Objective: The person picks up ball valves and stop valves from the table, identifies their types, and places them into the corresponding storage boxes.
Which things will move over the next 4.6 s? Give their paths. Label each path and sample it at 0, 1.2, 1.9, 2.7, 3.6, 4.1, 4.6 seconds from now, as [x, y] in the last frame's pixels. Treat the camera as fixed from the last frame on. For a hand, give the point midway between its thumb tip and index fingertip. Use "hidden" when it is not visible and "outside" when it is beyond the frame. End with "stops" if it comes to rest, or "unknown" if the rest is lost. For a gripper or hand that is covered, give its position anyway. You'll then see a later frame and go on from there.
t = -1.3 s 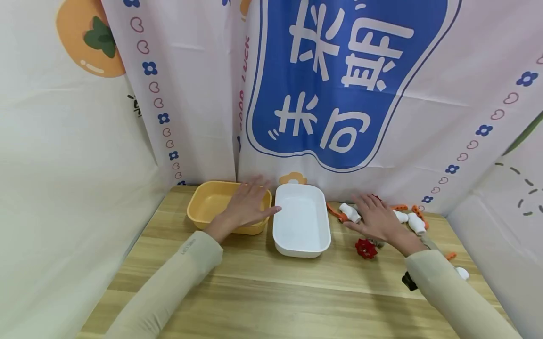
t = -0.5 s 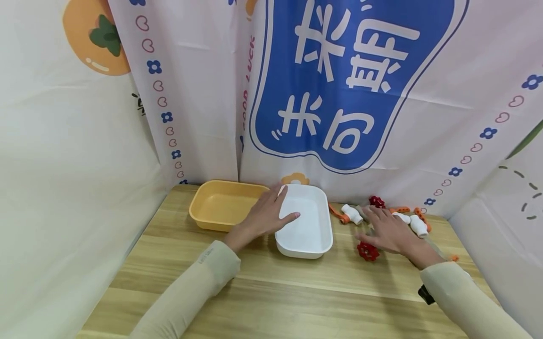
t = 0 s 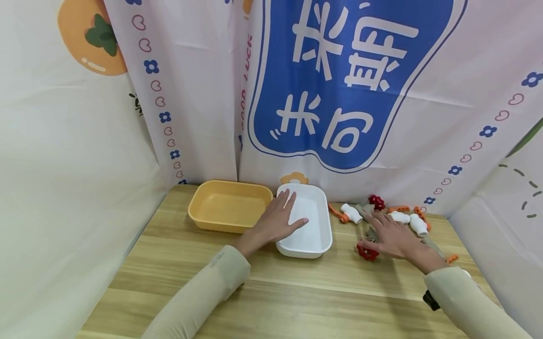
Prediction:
gray stop valve with red handwheel: [369, 247] [369, 247] [367, 243] [367, 242] [368, 242] [373, 230] [369, 220]
right hand: [352, 226] [353, 238] [351, 240] [351, 240] [352, 239] [357, 225] [351, 214]

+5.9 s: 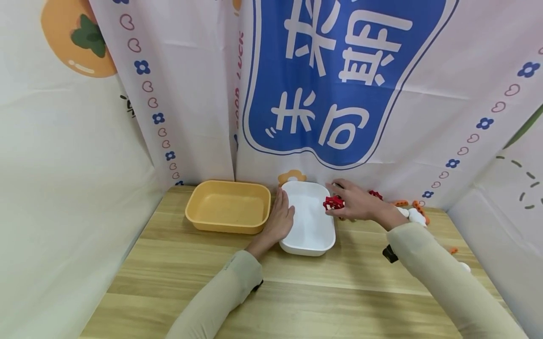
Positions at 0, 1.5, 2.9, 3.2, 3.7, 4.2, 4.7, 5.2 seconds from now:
gray stop valve with red handwheel: [335, 202] [311, 200] [307, 204] stops
right hand: [318, 199] [296, 200] [304, 197] [309, 198] [320, 198] [332, 199] [346, 201] [354, 205]

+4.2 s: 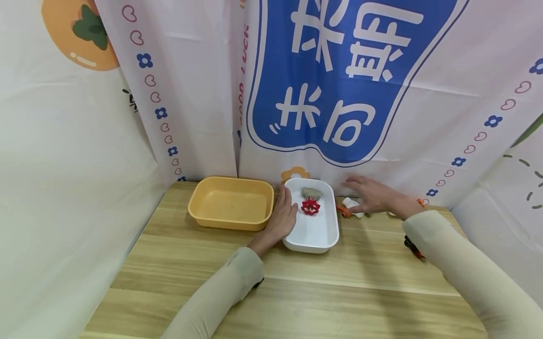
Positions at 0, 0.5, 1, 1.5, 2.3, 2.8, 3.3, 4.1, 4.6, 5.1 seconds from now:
right hand: [336, 197] [350, 199] [358, 203] [357, 207] [354, 210] [356, 209] [357, 208] [358, 212] [362, 209] [360, 207]

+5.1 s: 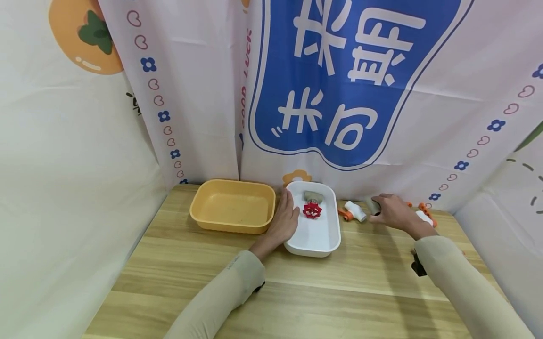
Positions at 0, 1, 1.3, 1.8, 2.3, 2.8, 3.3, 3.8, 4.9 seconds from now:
gray stop valve with red handwheel: [374, 205] [361, 204] [356, 205] [347, 207] [337, 211] [325, 216] [315, 224] [313, 226] [312, 231]
right hand: [362, 211] [349, 207] [342, 209] [333, 211] [323, 216] [312, 221] [302, 227] [299, 233] [313, 221]

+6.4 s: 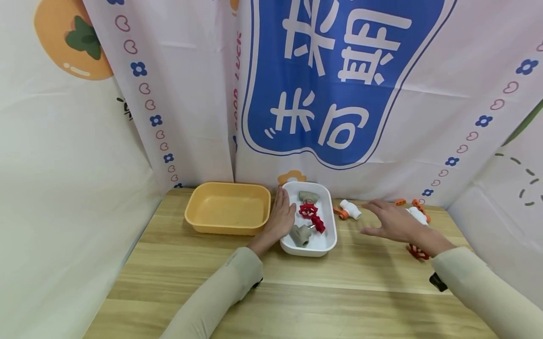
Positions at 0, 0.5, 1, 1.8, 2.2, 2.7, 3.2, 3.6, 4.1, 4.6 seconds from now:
gray stop valve with red handwheel: [418, 251] [418, 251] [418, 251] [418, 251] [423, 249] [426, 249] [422, 246] [419, 242] [416, 241] [410, 240]
right hand: [352, 218] [369, 222] [383, 229] [400, 245] [405, 251] [406, 250] [401, 245] [398, 243] stops

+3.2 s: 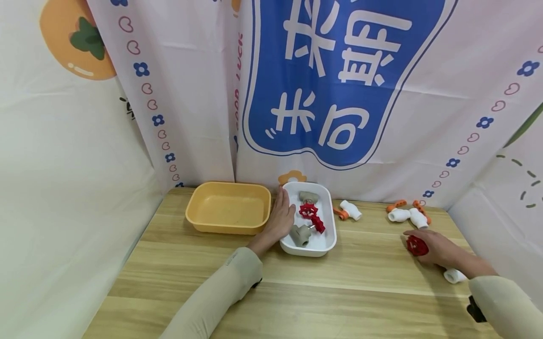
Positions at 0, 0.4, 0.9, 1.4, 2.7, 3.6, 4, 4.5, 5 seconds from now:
gray stop valve with red handwheel: [419, 246] [415, 242] [415, 241] [411, 240] [399, 232] [384, 226] [375, 222] [366, 219] [356, 217]
right hand: [401, 246] [398, 244] [399, 244] [397, 244] [385, 236] [368, 228] [359, 225] [350, 223] [340, 220]

